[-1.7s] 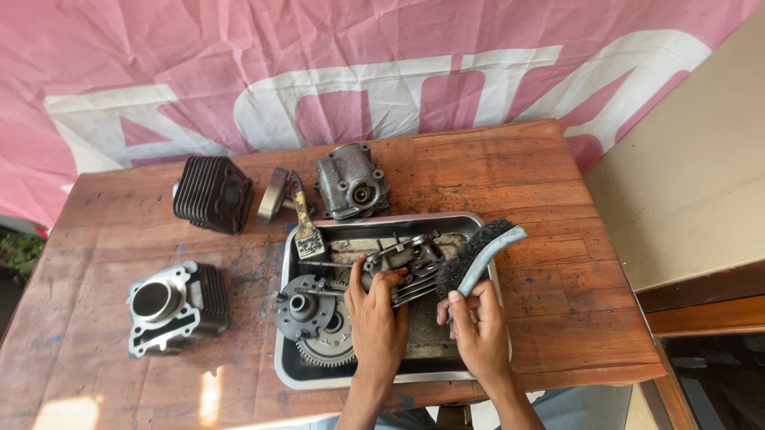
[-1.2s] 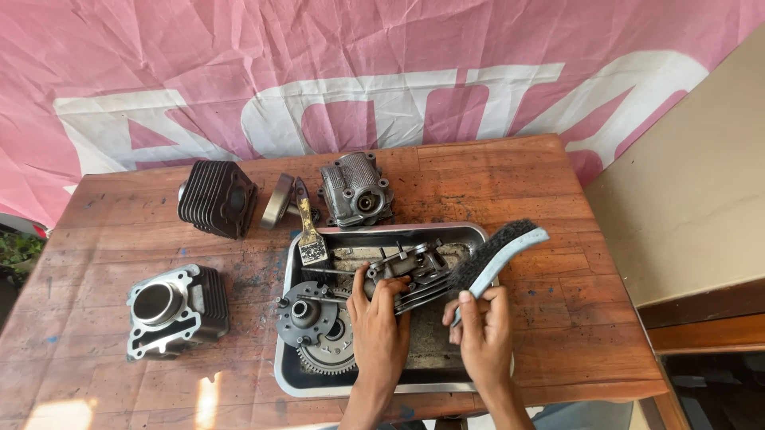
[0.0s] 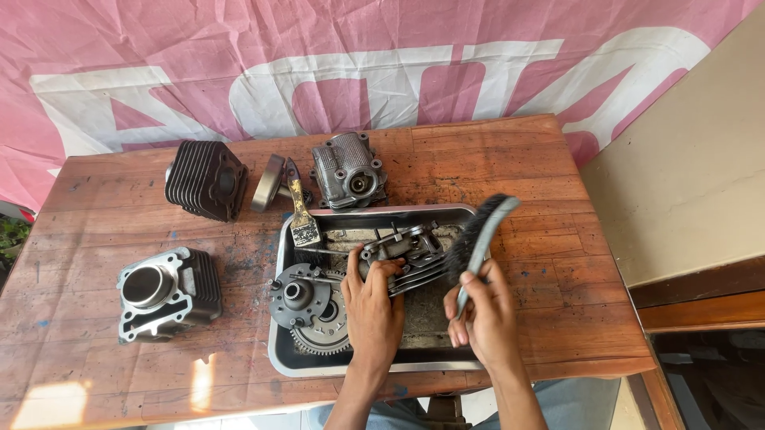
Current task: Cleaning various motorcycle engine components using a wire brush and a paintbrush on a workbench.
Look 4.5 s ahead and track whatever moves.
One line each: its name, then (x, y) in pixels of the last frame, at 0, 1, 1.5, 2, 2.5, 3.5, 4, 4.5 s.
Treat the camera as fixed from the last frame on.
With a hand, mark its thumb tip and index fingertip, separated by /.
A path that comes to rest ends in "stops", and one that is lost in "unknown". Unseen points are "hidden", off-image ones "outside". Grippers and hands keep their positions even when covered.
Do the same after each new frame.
wire brush with curved grey handle: (480, 242) (443, 254) (503, 253) (497, 239) (502, 241) (491, 248) (498, 273) (510, 281)
left hand: (386, 295)/(394, 269) (392, 292)/(396, 268) (393, 291)/(396, 270) (392, 291)/(396, 269) (396, 297)/(396, 284) (400, 294)/(396, 285) (390, 302)/(400, 288) (393, 303)/(419, 269)
right hand: (463, 277)/(464, 282) (436, 302)/(434, 302) (466, 276)/(488, 256) (471, 271)/(486, 250) (476, 276)/(489, 254) (467, 286)/(481, 264) (464, 298)/(477, 280) (476, 290)/(473, 291)

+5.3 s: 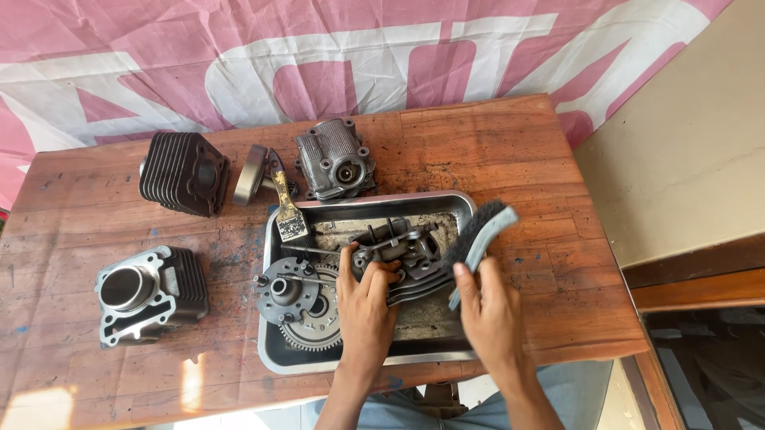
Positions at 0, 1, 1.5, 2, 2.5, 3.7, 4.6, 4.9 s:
wire brush with curved grey handle: (479, 242) (479, 228) (495, 227) (497, 225) (477, 226) (473, 239) (435, 255) (464, 239)
left hand: (389, 298)/(390, 281) (387, 295)/(391, 278) (387, 294)/(388, 277) (385, 292)/(390, 275) (388, 295)/(389, 275) (401, 285)/(388, 251) (387, 291)/(391, 267) (389, 291)/(389, 266)
right hand: (458, 271)/(462, 279) (463, 254)/(465, 262) (474, 253)/(476, 265) (477, 250)/(477, 260) (457, 254)/(460, 260) (451, 263)/(449, 270) (422, 287)/(431, 292) (443, 269)/(444, 278)

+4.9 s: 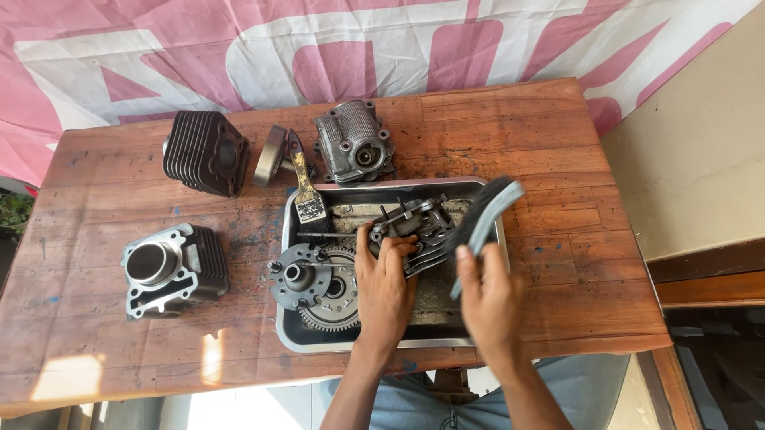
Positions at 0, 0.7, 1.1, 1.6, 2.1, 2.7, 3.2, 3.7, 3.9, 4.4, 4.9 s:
wire brush with curved grey handle: (484, 222) (504, 223) (513, 226) (486, 247) (503, 230) (502, 234) (503, 231) (484, 240) (480, 241) (500, 228) (500, 226)
right hand: (461, 252)/(462, 261) (481, 244)/(478, 257) (488, 244)/(484, 254) (457, 261)/(457, 267) (470, 243)/(472, 248) (467, 245)/(471, 250) (470, 244)/(472, 238) (446, 252)/(456, 257) (446, 255)/(457, 268) (469, 241)/(469, 238) (465, 238)/(469, 238)

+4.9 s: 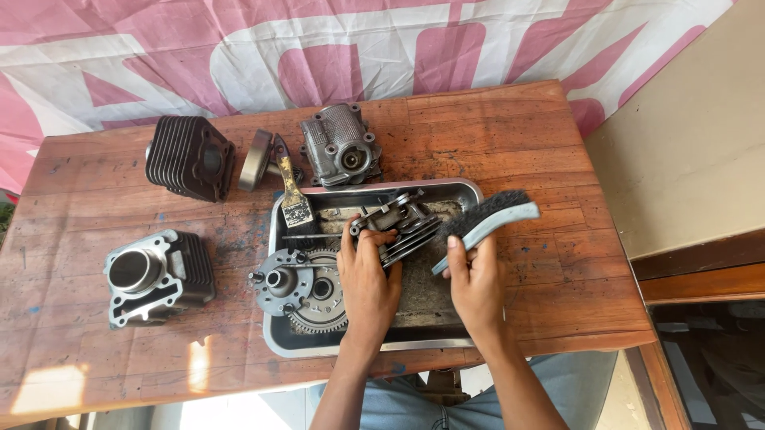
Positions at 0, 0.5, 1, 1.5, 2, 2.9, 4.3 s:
wire brush with curved grey handle: (485, 223) (464, 227) (462, 225) (473, 222) (463, 232) (492, 215) (450, 252)
right hand: (450, 237)/(456, 236) (450, 232)/(452, 234) (435, 241)/(439, 239) (443, 237)/(444, 242) (434, 248)/(439, 251) (467, 233)/(465, 237) (419, 260)/(437, 281)

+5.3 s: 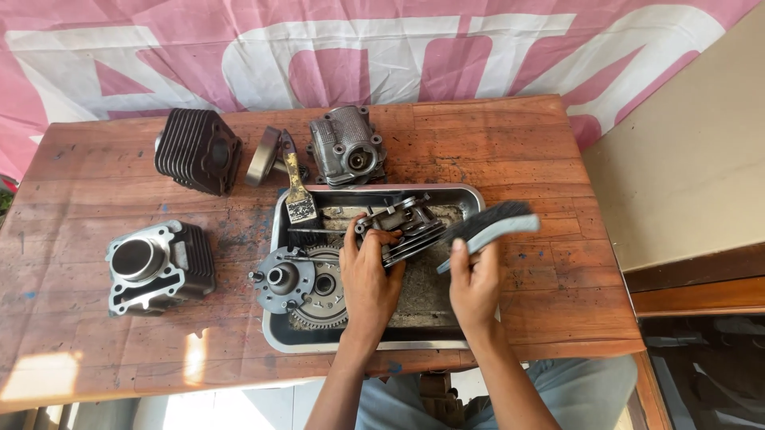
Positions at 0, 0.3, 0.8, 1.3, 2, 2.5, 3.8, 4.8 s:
wire brush with curved grey handle: (489, 231) (467, 243) (515, 239) (469, 235) (475, 215) (455, 225) (473, 207) (476, 221)
right hand: (461, 236)/(459, 232) (437, 247)/(438, 258) (482, 243)/(473, 252) (439, 246)/(444, 265) (449, 232)/(451, 242) (430, 243)/(432, 255) (451, 233)/(447, 240) (450, 243)/(446, 246)

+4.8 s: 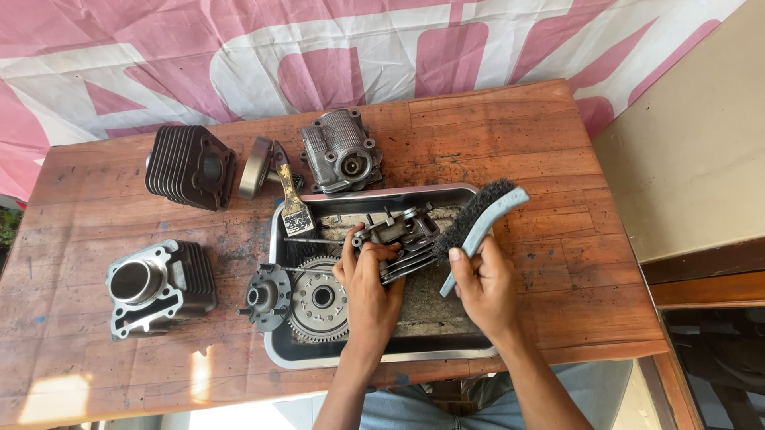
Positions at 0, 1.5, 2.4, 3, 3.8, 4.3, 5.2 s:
wire brush with curved grey handle: (480, 226) (467, 238) (478, 236) (474, 235) (497, 238) (499, 245) (479, 236)
finned cylinder head with long studs: (398, 244) (401, 243) (404, 243) (410, 244) (421, 244) (416, 246) (407, 241)
left hand: (403, 269)/(394, 260) (408, 272)/(399, 260) (408, 270)/(400, 262) (413, 279)/(404, 260) (413, 282)/(405, 261) (409, 279)/(410, 261) (402, 274)/(398, 255)
right hand: (454, 251)/(451, 254) (439, 259)/(440, 267) (451, 259)/(451, 271) (449, 257)/(447, 266) (470, 258)/(474, 275) (471, 263)/(472, 279) (452, 255)/(450, 266)

